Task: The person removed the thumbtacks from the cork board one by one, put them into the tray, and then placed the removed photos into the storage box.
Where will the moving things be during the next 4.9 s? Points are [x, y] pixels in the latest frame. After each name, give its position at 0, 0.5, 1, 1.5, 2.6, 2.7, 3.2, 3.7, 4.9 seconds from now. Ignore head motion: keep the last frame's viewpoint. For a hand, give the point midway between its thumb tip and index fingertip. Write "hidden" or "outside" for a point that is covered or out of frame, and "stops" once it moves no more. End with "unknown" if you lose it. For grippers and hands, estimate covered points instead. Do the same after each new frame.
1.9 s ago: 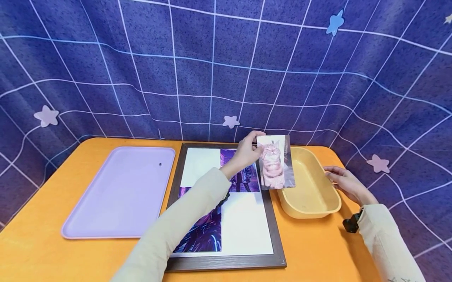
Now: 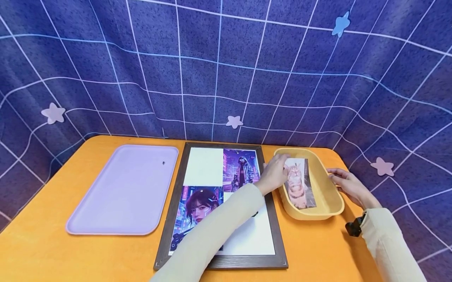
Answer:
cat photo: [299, 183] [303, 188] [302, 192] stops
left hand: [284, 163] [285, 166] [284, 163] [272, 157] [240, 154] [239, 154] stops
right hand: [322, 174] [322, 174] [322, 174] [323, 173] [314, 160] [309, 160] [285, 164] [260, 173] [246, 185]

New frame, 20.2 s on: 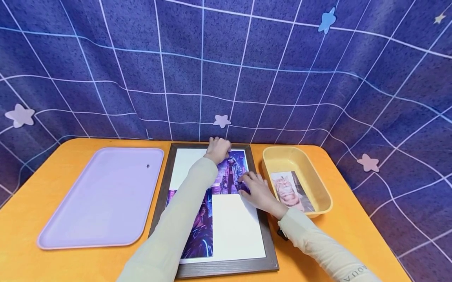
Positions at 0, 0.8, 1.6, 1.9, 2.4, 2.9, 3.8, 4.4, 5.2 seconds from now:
small dark thumbtack: hidden hidden hidden hidden hidden [228, 150] [213, 151] [189, 152] [154, 155]
left hand: [223, 153] [223, 153] [222, 154] [223, 151] [223, 151] [223, 149] [211, 152] [187, 152] [149, 156]

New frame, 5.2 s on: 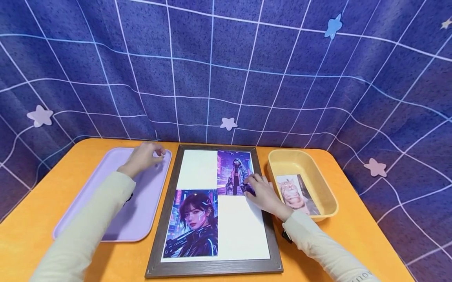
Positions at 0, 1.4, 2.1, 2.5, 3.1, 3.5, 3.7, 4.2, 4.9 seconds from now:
small dark thumbtack: [163, 155] [152, 162] hidden hidden [150, 166] stops
left hand: [158, 156] [148, 160] [166, 155] [177, 157] [195, 159] [206, 160] [210, 158] [213, 155] [216, 155]

